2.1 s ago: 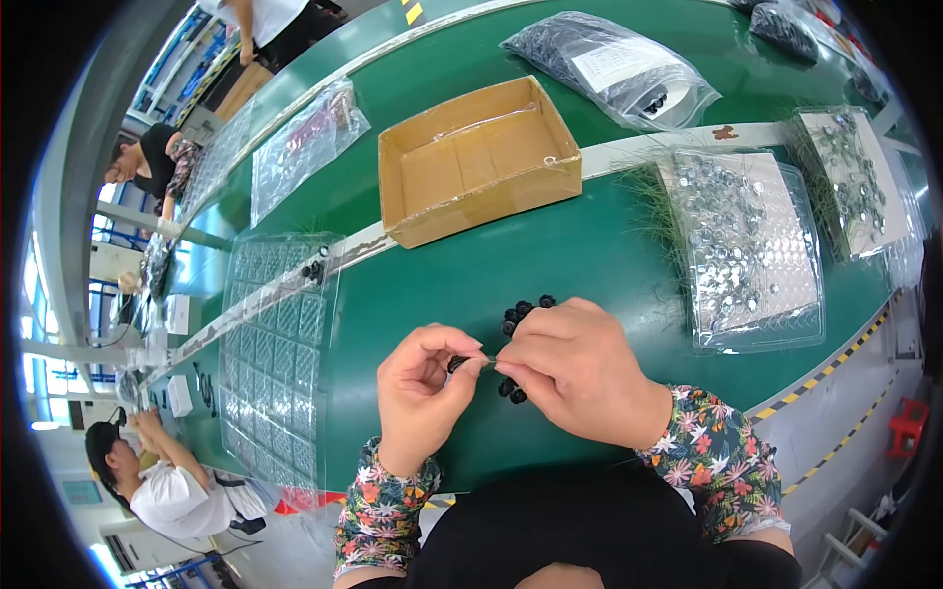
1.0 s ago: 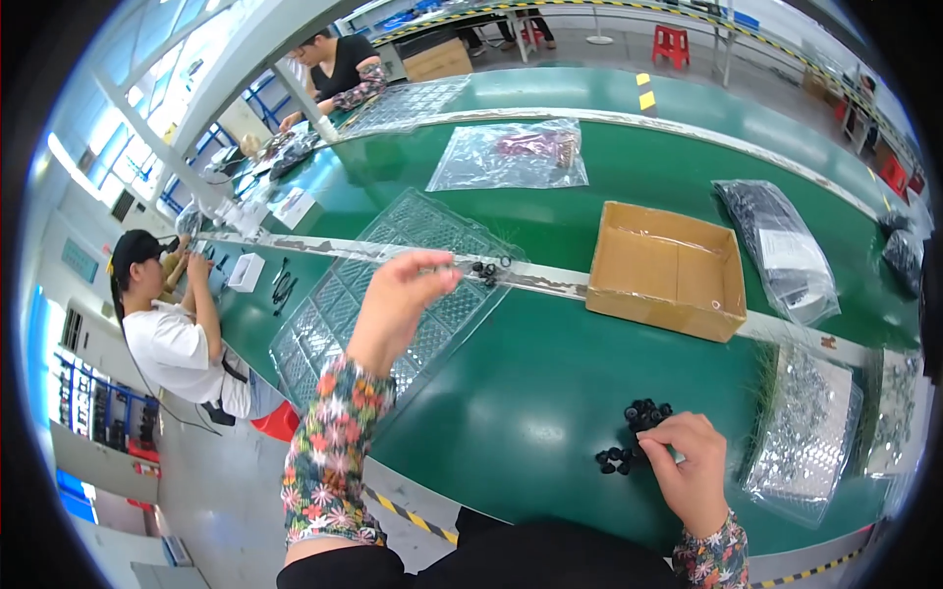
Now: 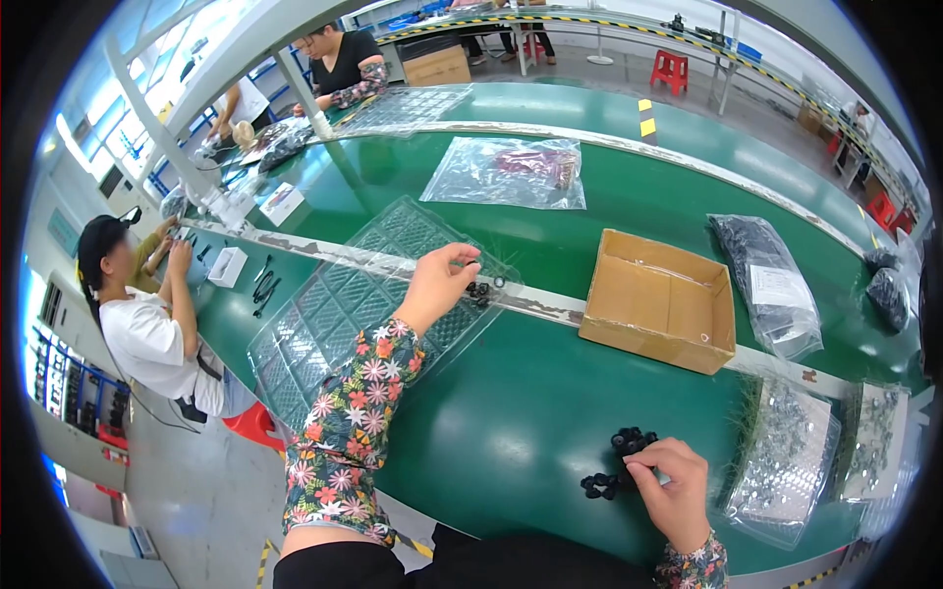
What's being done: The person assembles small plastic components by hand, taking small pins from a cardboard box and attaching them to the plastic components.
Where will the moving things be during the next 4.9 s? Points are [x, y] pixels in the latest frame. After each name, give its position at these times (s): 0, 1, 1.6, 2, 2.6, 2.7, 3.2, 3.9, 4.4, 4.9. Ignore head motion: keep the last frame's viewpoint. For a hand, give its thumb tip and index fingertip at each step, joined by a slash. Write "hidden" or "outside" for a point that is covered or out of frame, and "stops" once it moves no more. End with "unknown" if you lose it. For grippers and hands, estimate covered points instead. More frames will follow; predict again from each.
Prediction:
left hand: [480, 270]/[480, 255] [461, 259]/[459, 251] [451, 268]/[459, 255] [462, 267]/[472, 253] [512, 407]/[519, 378] [546, 429]/[556, 414] [599, 419]/[591, 431] [596, 431]/[610, 424] [598, 429]/[611, 419] [616, 440]/[625, 428]
right hand: [640, 466]/[641, 462] [640, 466]/[642, 463] [636, 467]/[639, 465] [634, 469]/[637, 467] [642, 448]/[629, 437] [641, 447]/[626, 433] [684, 504]/[678, 489] [791, 482]/[794, 479] [758, 505]/[761, 493] [752, 516]/[757, 501]

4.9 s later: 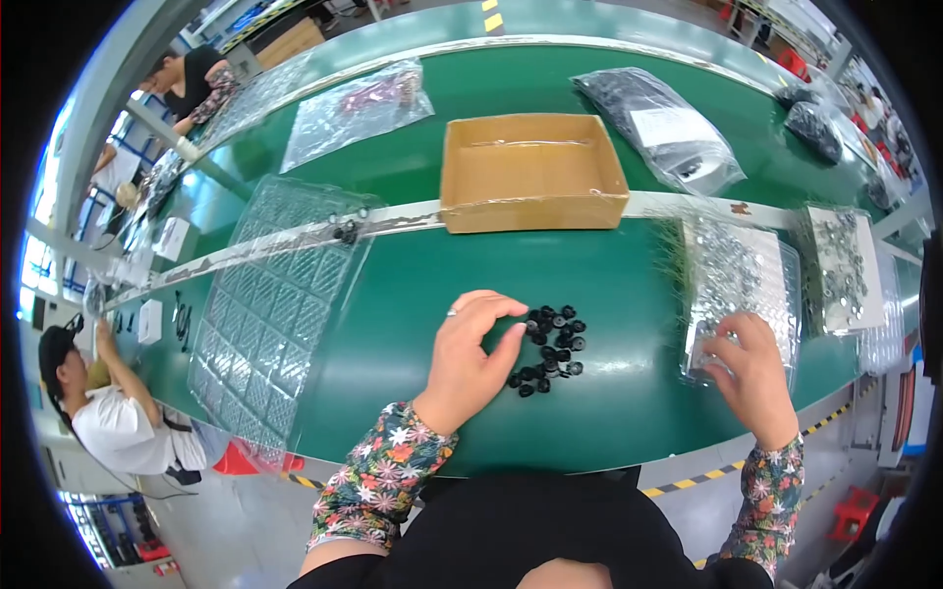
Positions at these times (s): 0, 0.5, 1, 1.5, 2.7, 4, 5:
small silver disc with thin wire: hidden hidden hidden hidden hidden [633, 313] [542, 329]
left hand: [523, 329]/[525, 313] [518, 330]/[520, 314] [498, 324]/[506, 309] [528, 328]/[530, 313] [362, 200]/[356, 183] [563, 351]/[571, 326] [544, 343]/[542, 318]
right hand: [722, 369]/[719, 351] [726, 353]/[730, 344] [712, 355]/[715, 342] [735, 347]/[739, 342] [741, 318]/[743, 318] [659, 303]/[650, 304] [576, 328]/[571, 326]

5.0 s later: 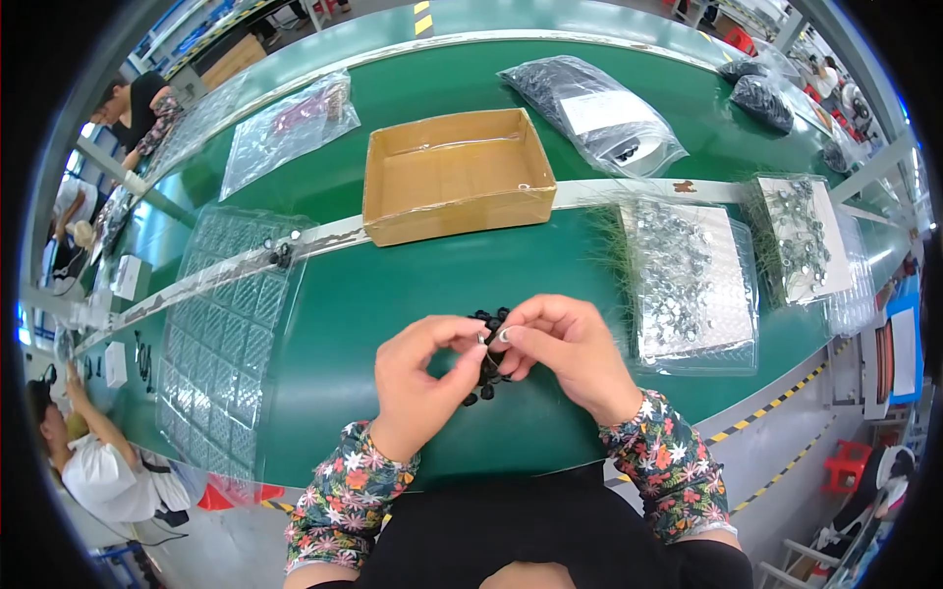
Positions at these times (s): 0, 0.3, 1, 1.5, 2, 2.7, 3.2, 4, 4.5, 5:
small silver disc with thin wire: [483, 339] [461, 334] [479, 351] [480, 354] [478, 355] [471, 349] [464, 349] [464, 341] [458, 335] [468, 354]
small silver disc with thin wire: [504, 336] [523, 329] [560, 315] stops
left hand: [487, 352]/[482, 328] [453, 337]/[472, 319] [479, 365]/[486, 340] [473, 360]/[482, 334] [472, 363]/[491, 343] [464, 352]/[477, 335] [458, 352]/[471, 336] [456, 347]/[468, 325] [453, 342]/[460, 321] [459, 357]/[466, 336]
right hand: [518, 334]/[512, 333] [574, 306]/[575, 301] [494, 374]/[498, 359] [504, 358]/[509, 352] [507, 362]/[508, 352] [506, 371]/[505, 361] [495, 381]/[496, 355] [495, 369]/[486, 349] [491, 383]/[476, 358] [504, 362]/[510, 344]

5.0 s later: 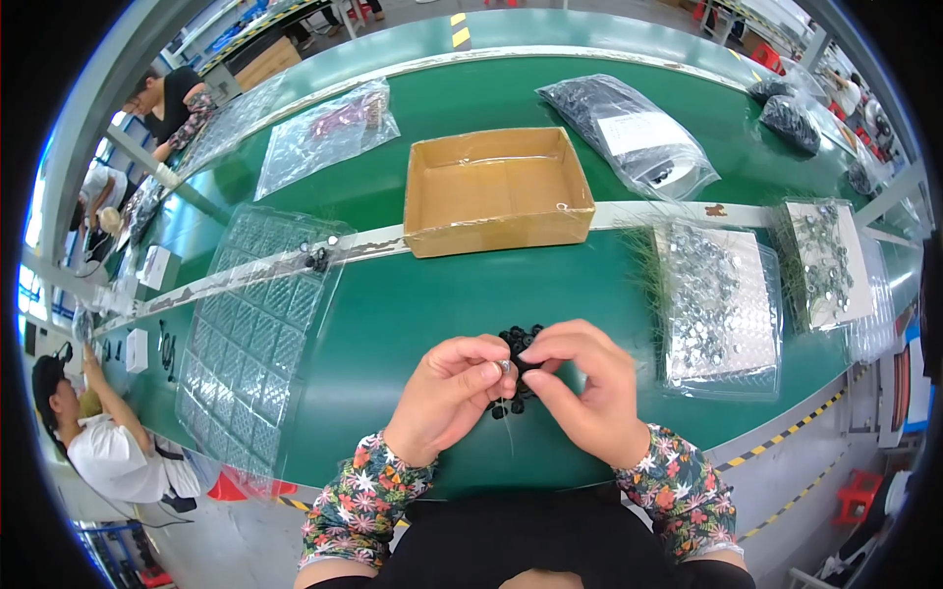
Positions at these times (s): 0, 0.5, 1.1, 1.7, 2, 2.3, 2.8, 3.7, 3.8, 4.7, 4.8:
small silver disc with thin wire: [504, 367] [518, 371] [521, 372] [525, 374] [523, 373] [521, 371] [521, 370] [518, 364] stops
left hand: [494, 370]/[503, 350] [511, 374]/[514, 364] [526, 393]/[530, 360] [519, 391]/[525, 368] [520, 383]/[525, 360] [518, 381]/[518, 376] [519, 382]/[514, 374] [518, 376]/[517, 354] [519, 373]/[517, 353] stops

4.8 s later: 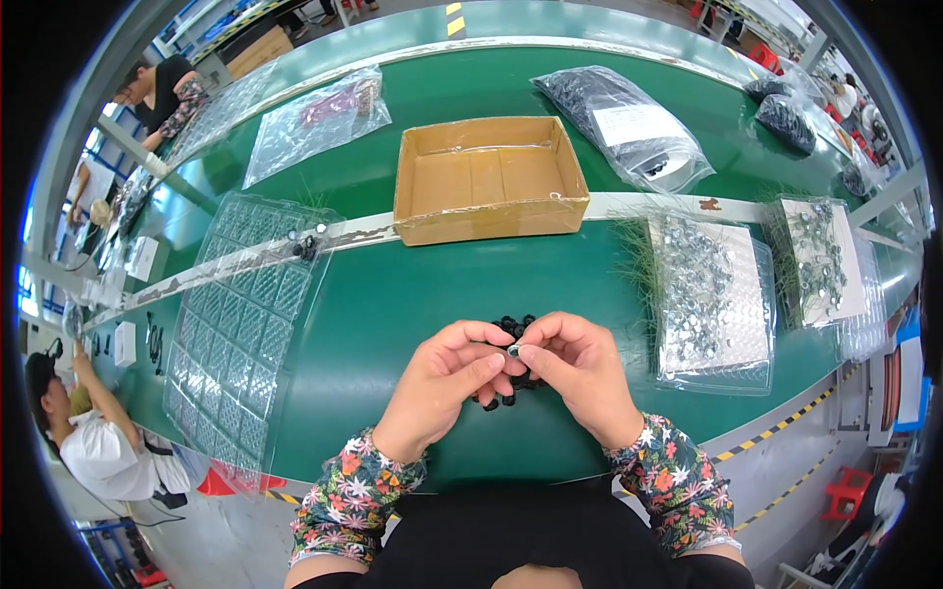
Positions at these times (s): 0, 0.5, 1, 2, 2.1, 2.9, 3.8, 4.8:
left hand: [505, 360]/[512, 339] [511, 369]/[507, 337] [506, 369]/[503, 338] [515, 360]/[509, 349] [514, 359]/[509, 349] [508, 365]/[506, 350] [504, 364]/[506, 355] [496, 355]/[493, 351]
right hand: [531, 350]/[529, 346] [531, 350]/[529, 347] [532, 352]/[530, 349] [529, 349]/[525, 351] [531, 347]/[525, 350] [527, 359]/[522, 358] [526, 358]/[527, 359] [519, 364]/[524, 358]

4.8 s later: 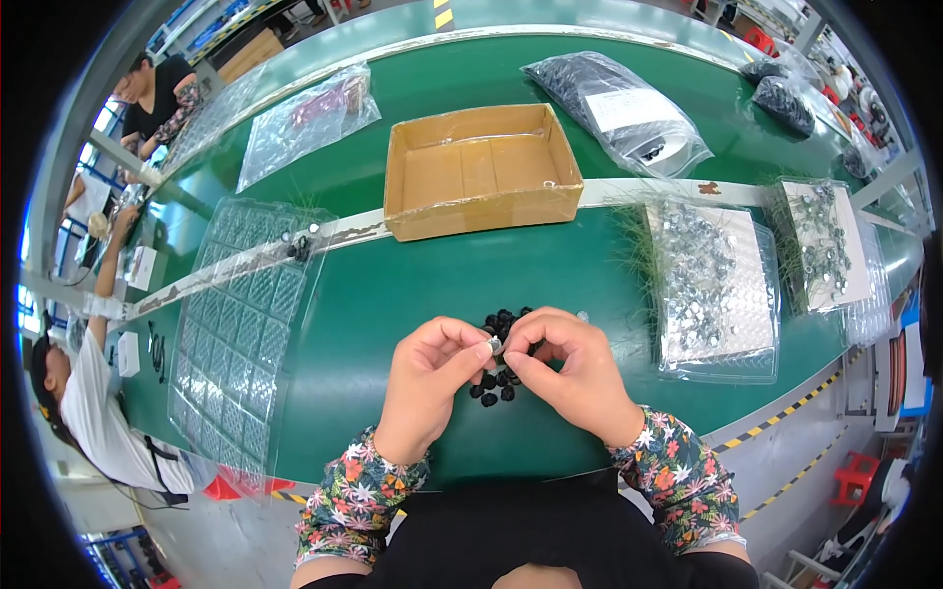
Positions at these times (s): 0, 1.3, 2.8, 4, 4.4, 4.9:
small silver disc with thin wire: [495, 345] [500, 351] [506, 354] [503, 348] [481, 342] [473, 338]
left hand: [492, 349]/[489, 345] [498, 354]/[494, 348] [506, 353]/[506, 344] [503, 355]/[502, 340] [474, 355]/[477, 338] [466, 352]/[470, 332]
right hand: [516, 358]/[521, 352] [525, 351]/[529, 349] [532, 346]/[532, 351] [522, 357]/[525, 350] [501, 361]/[504, 354] [502, 354]/[508, 348]

